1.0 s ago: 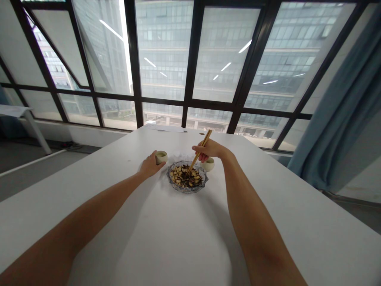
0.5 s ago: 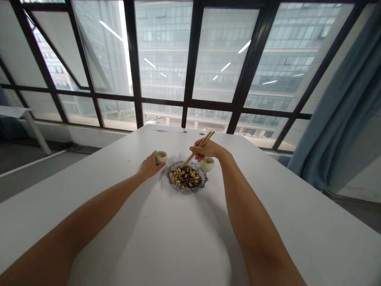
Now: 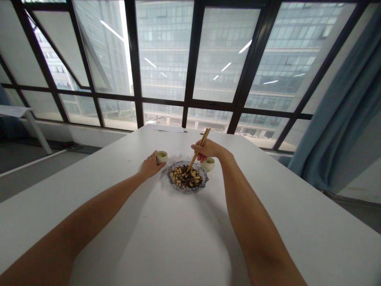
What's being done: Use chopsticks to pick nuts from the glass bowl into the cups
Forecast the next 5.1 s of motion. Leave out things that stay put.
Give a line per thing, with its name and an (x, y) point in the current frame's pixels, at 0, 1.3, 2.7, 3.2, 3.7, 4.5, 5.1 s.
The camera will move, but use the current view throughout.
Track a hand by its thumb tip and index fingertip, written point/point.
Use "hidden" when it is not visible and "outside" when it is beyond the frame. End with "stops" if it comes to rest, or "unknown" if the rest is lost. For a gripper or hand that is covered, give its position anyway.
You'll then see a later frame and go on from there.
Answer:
wooden chopsticks: (199, 149) (204, 151) (202, 150) (208, 146) (214, 147) (216, 144) (234, 140)
left hand: (164, 162)/(157, 151) (164, 163)/(156, 151) (164, 163)/(157, 151) (163, 163)/(155, 151) (162, 166)/(158, 153) (163, 163)/(156, 153) (205, 165)/(204, 149)
right hand: (191, 148)/(196, 154) (195, 147)/(205, 150) (194, 146)/(203, 150) (205, 136)/(213, 143) (207, 138)/(217, 144) (207, 137)/(218, 142) (224, 135)/(233, 138)

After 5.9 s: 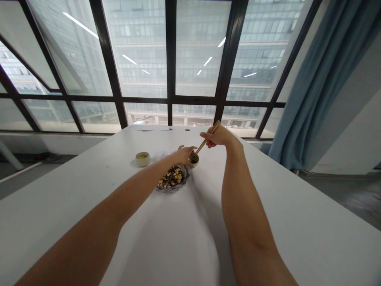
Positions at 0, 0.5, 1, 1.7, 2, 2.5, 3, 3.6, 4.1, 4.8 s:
wooden chopsticks: (207, 138) (205, 140) (197, 137) (183, 147) stops
left hand: (193, 167)/(198, 149) (194, 164)/(195, 149) (157, 151)/(156, 145) (149, 163)/(138, 154) stops
right hand: (197, 136)/(207, 139) (196, 139)/(205, 143) (192, 131)/(197, 137) (175, 143)/(183, 148) (176, 141)/(182, 147) (177, 141)/(184, 147) (176, 143)/(183, 148) (178, 138)/(185, 144) (176, 142)/(183, 146) (176, 142)/(183, 146)

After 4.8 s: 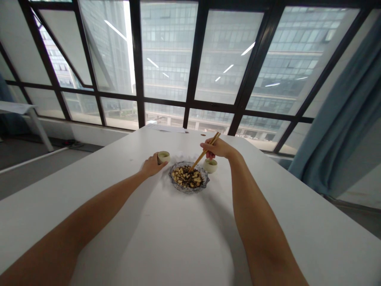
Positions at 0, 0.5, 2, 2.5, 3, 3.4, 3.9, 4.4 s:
wooden chopsticks: (205, 152) (210, 145) (222, 144) (228, 144) (238, 144) (234, 148) (234, 142) (214, 149)
left hand: (166, 162)/(158, 154) (166, 163)/(158, 153) (167, 164)/(160, 155) (200, 161)/(198, 149) (212, 173)/(212, 160) (212, 175)/(214, 165) (210, 168)/(208, 157) (170, 155)/(171, 151)
right hand: (199, 146)/(205, 151) (203, 136)/(211, 145) (216, 139)/(222, 144) (223, 139)/(228, 144) (231, 137)/(237, 143) (224, 144)/(233, 149) (231, 134)/(234, 141) (206, 143)/(214, 149)

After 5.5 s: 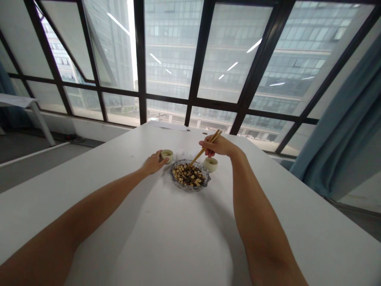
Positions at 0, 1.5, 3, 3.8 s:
wooden chopsticks: (205, 148) (212, 146) (219, 142) (223, 142)
pale green cup: (167, 156) (167, 156) (164, 158) (162, 150)
left hand: (168, 158)/(163, 151) (167, 159)/(162, 150) (165, 165)/(163, 152) (181, 155)/(176, 144)
right hand: (196, 144)/(205, 149) (204, 137)/(211, 144) (220, 130)/(223, 139) (217, 131)/(224, 141)

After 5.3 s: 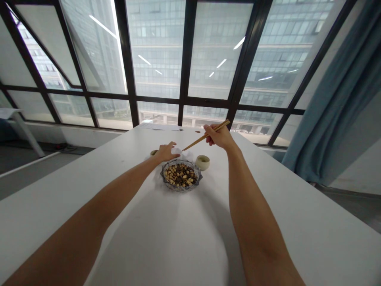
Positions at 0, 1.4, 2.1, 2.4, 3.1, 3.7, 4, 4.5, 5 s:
wooden chopsticks: (205, 136) (197, 150) (201, 145) (200, 146) (203, 145) (205, 138) (204, 135) (205, 133) (207, 137)
left hand: (179, 155)/(176, 145) (160, 161)/(152, 151) (160, 161)/(152, 151) (160, 161)/(152, 151) (160, 162)/(154, 154) (160, 165)/(155, 152) (160, 166)/(156, 151) (160, 164)/(155, 152) (174, 156)/(171, 144)
right hand: (200, 125)/(205, 136) (189, 142)/(197, 149) (193, 138)/(201, 146) (193, 140)/(200, 147) (196, 133)/(203, 143) (204, 120)/(208, 135) (194, 124)/(203, 136) (197, 121)/(205, 134) (200, 126)/(207, 136)

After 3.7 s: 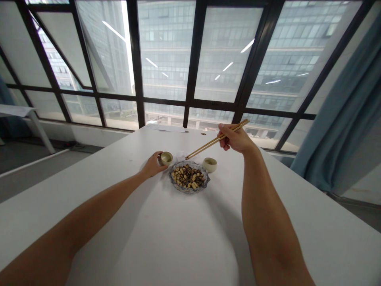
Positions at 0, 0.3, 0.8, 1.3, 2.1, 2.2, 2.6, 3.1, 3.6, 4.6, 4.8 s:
wooden chopsticks: (217, 140) (216, 137) (217, 135) (218, 139) (205, 143) (205, 143) (212, 146) (207, 154) (206, 158) (210, 151) (210, 148)
small white cup: (183, 157) (183, 157) (183, 157) (183, 157) (187, 150) (187, 151) (185, 156) stops
left hand: (167, 166)/(163, 153) (168, 167)/(164, 152) (167, 165)/(162, 153) (181, 158)/(178, 145) (187, 158)/(187, 141) (187, 158)/(187, 142) (185, 158)/(181, 149) (169, 162)/(162, 151) stops
right hand: (216, 122)/(219, 137) (206, 126)/(215, 138) (209, 123)/(216, 136) (211, 128)/(217, 138) (198, 136)/(205, 143) (197, 137)/(204, 145) (204, 133)/(211, 146) (198, 146)/(207, 153) (196, 149)/(206, 156) (200, 142)/(210, 150) (200, 140)/(209, 149)

